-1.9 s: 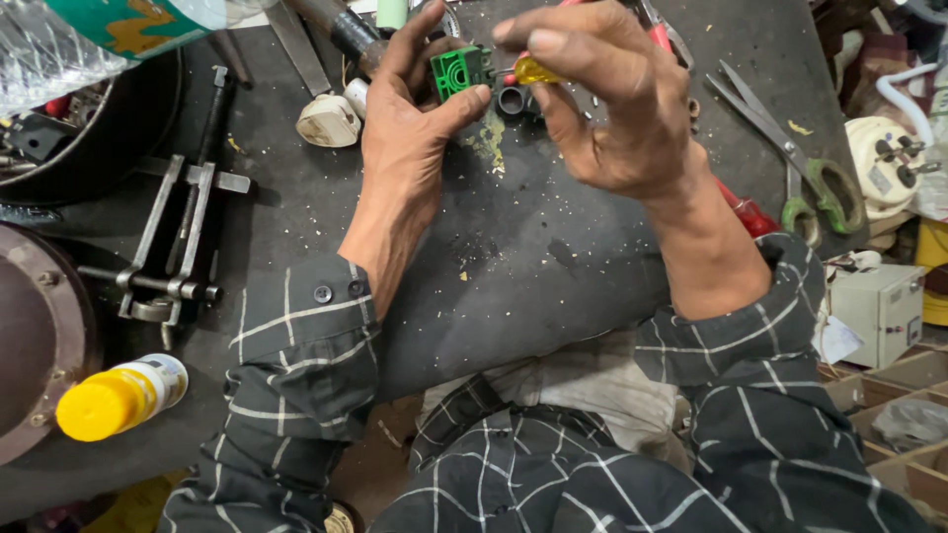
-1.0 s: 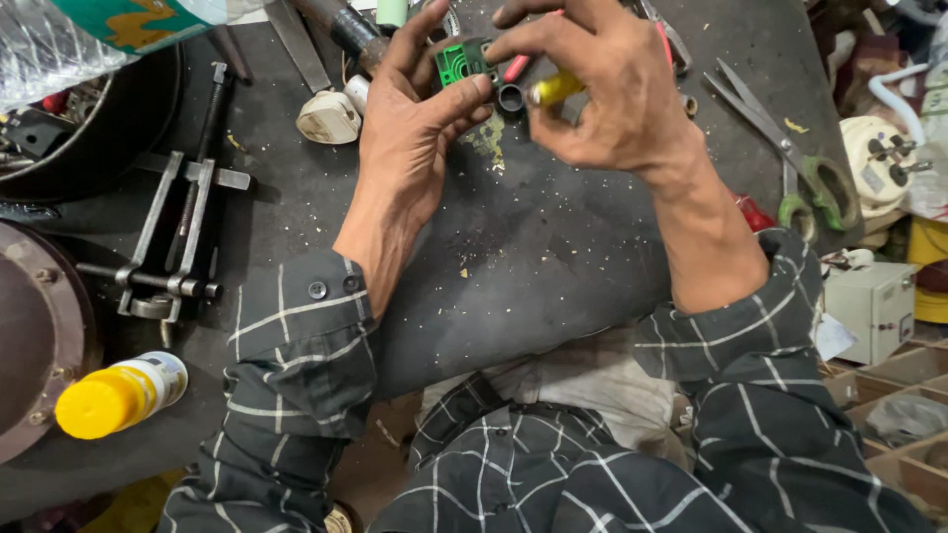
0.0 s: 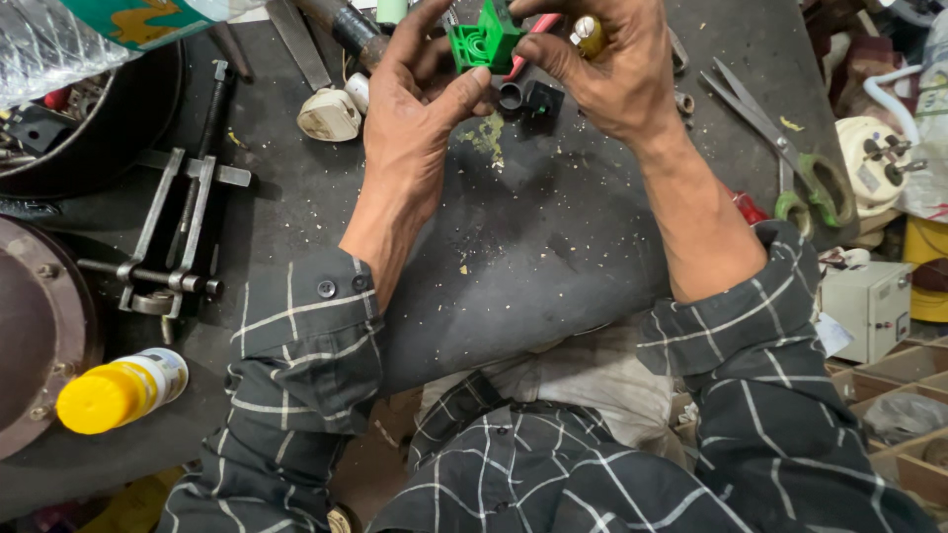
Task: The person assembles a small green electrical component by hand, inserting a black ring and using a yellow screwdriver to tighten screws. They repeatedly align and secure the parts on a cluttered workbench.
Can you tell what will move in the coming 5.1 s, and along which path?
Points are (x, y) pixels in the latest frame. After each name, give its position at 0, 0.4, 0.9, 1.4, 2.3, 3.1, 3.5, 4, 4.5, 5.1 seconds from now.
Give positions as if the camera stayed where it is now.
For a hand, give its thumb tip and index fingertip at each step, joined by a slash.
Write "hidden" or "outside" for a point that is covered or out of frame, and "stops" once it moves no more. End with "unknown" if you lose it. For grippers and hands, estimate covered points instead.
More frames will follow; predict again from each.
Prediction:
green plastic switch housing: (483, 41) (484, 40) (468, 54) (466, 55) (457, 53) stops
yellow-handled screwdriver: (588, 36) (594, 39) (572, 75) (550, 94) hidden (566, 74) (558, 85) (552, 73) (551, 81) (550, 72)
right hand: (526, 52)/(528, 16) (521, 53)/(530, 23) (507, 75)/(512, 35) (498, 87)/(496, 22) (596, 15)/outside (529, 102)/(586, 63) (509, 92)/(560, 49) (513, 88)/(562, 45) (525, 83)/(572, 34) (509, 85)/(557, 42)

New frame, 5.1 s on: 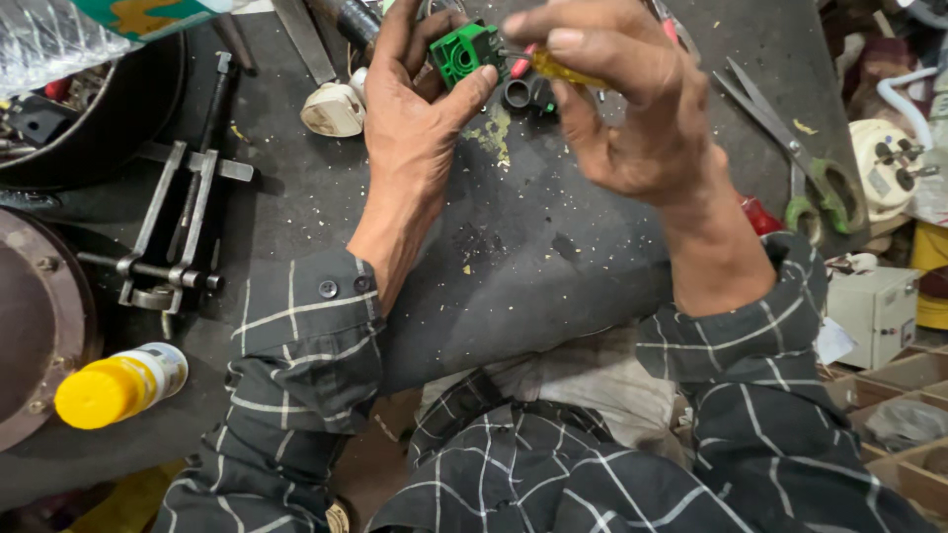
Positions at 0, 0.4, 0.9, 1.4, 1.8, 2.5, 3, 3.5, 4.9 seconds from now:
green plastic switch housing: (465, 52) (464, 54) (464, 51) (488, 49) (498, 49) (493, 46) (497, 41) (478, 37) (469, 33)
yellow-handled screwdriver: (561, 68) (558, 69) (595, 59) (604, 40) (576, 65) (570, 65) (572, 56) (547, 62) (531, 55)
left hand: (495, 80)/outside (494, 82)/outside (493, 81)/outside (508, 84)/outside (515, 85)/outside (515, 80)/outside (518, 82)/outside (497, 79)/outside (475, 73)/outside
right hand: (519, 81)/(570, 38) (531, 73)/(561, 44) (556, 65)/(597, 15) (580, 81)/outside (519, 94)/(516, 16) (514, 91)/(515, 16) (513, 88)/(513, 5) (492, 79)/(498, 1) (473, 75)/outside

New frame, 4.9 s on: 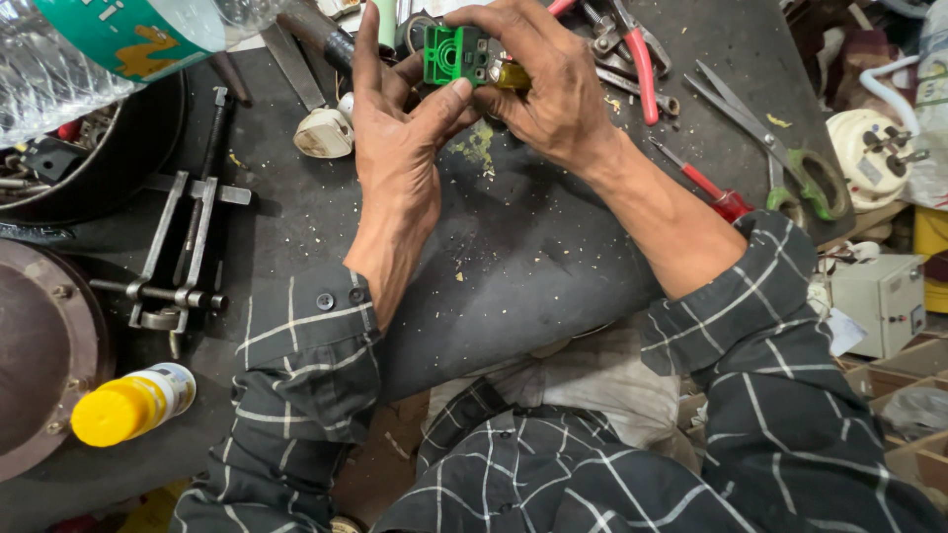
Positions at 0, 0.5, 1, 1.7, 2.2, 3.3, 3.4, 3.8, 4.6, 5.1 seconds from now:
green plastic switch housing: (453, 55) (421, 43) (411, 77) (426, 87) (447, 100) (467, 91) (467, 91) (467, 102) stops
yellow-handled screwdriver: (510, 74) (547, 56) (573, 44) (566, 77) stops
black terminal block: (530, 111) (530, 111) (530, 111) (539, 63) (509, 53) (492, 64) (488, 61) (488, 68) (483, 86) (477, 86)
left hand: (462, 92)/(367, 11) (415, 71)/outside (423, 80)/(379, 1) (428, 105)/(405, 12) (400, 60)/(444, 21) (467, 118)/(450, 37) (468, 118)/(453, 39) (459, 97)/(461, 45) (450, 87)/(460, 50) (441, 84)/(457, 50)

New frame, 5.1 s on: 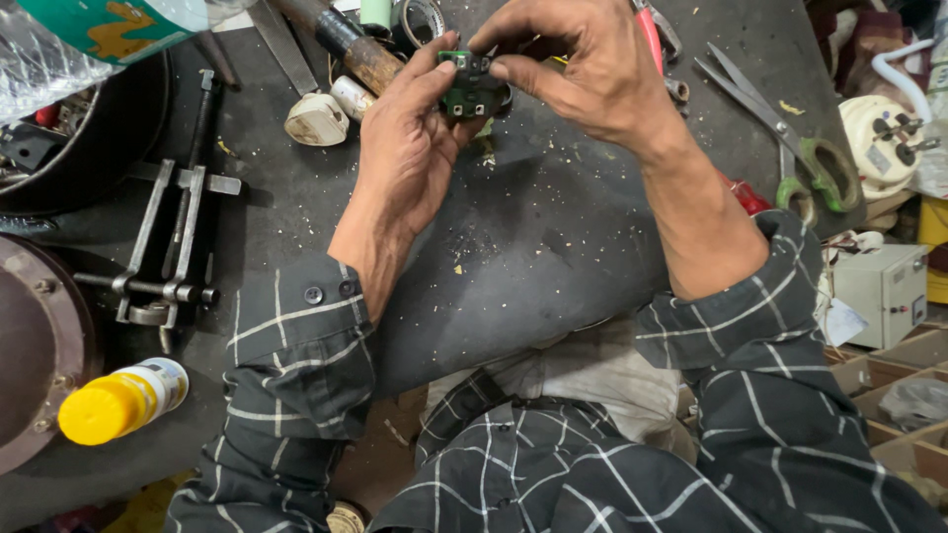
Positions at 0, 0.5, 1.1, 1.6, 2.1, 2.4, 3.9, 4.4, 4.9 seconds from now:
green plastic switch housing: (462, 89) (466, 80) (466, 69) (476, 63) (475, 61) (476, 62) (433, 56) (438, 65) (438, 66)
black terminal block: (476, 68) (490, 80) (492, 80) (501, 75) (501, 71) (501, 72) (464, 58) (468, 68) (467, 67)
left hand: (438, 67)/(455, 30) (467, 94)/(467, 34) (492, 95)/(470, 22) (510, 105)/(478, 12) (514, 107)/(483, 12) (514, 106)/(485, 9) (469, 70)/(461, 16) (473, 79)/(465, 24) (475, 77)/(466, 23)
right hand: (500, 68)/(491, 49) (511, 86)/(503, 59) (516, 87)/(508, 59) (529, 91)/(524, 49) stops

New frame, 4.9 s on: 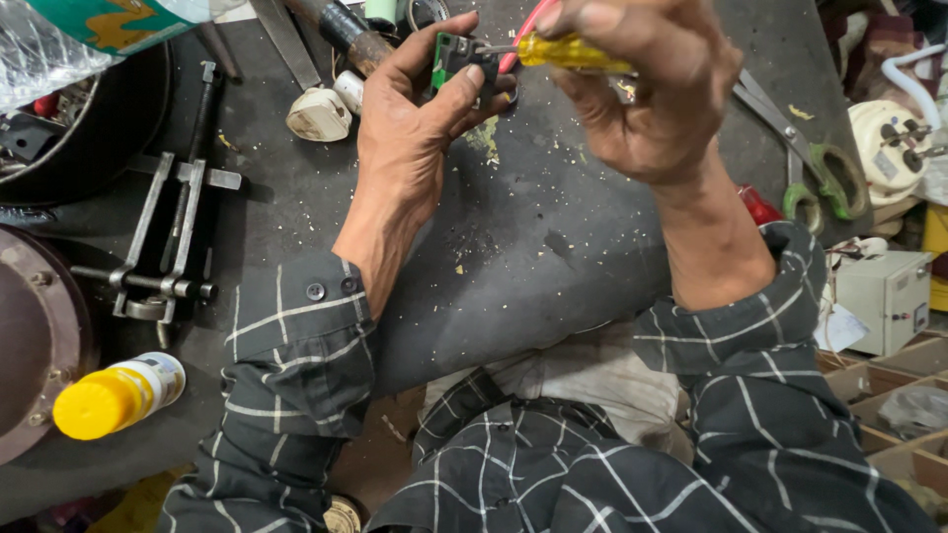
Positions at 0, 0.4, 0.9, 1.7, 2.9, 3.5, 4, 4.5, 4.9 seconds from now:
yellow-handled screwdriver: (567, 52) (520, 72) (545, 63) (549, 57) (537, 70) (537, 59) (530, 69) (539, 60) (533, 69)
right hand: (531, 75)/(570, 19) (509, 90)/(533, 38) (513, 67)/(542, 11) (502, 85)/(539, 24) (513, 80)/(541, 25) (508, 67)/(533, 22) (500, 74)/(529, 25) (505, 68)/(537, 20) (491, 73)/(530, 24)

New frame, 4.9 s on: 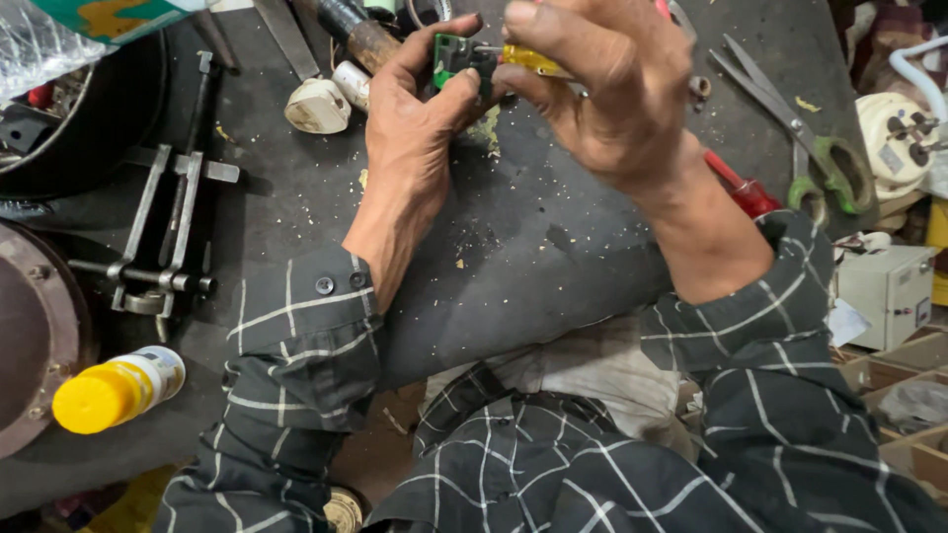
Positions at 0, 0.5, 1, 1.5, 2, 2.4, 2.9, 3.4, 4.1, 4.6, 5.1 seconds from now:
green plastic switch housing: (444, 61) (441, 58) (443, 59) (444, 60) (440, 57) (434, 41) (434, 26) (440, 28) (431, 14) (450, 4) outside
yellow-handled screwdriver: (535, 61) (542, 51) (536, 57) (532, 56) (527, 50) (543, 66) (623, 28) (574, 56) (583, 33) outside outside
black terminal block: (474, 61) (471, 56) (474, 58) (474, 60) (470, 57) (459, 47) (458, 36) (467, 39) (452, 29) outside outside
left hand: (476, 73)/(473, 17) (475, 69)/(472, 15) (476, 70)/(474, 15) (476, 72)/(472, 17) (473, 72)/(469, 16) (473, 65)/outside (470, 56)/outside (480, 68)/outside (480, 53)/outside (493, 11)/outside outside
right hand: (492, 65)/(533, 15) (504, 55)/(538, 11) (523, 60)/(542, 15) (507, 66)/(527, 16) (520, 58)/(534, 13) (517, 78)/(558, 35) (571, 41)/outside (528, 73)/(592, 12) (554, 53)/(578, 16) (587, 7)/outside (559, 3)/outside

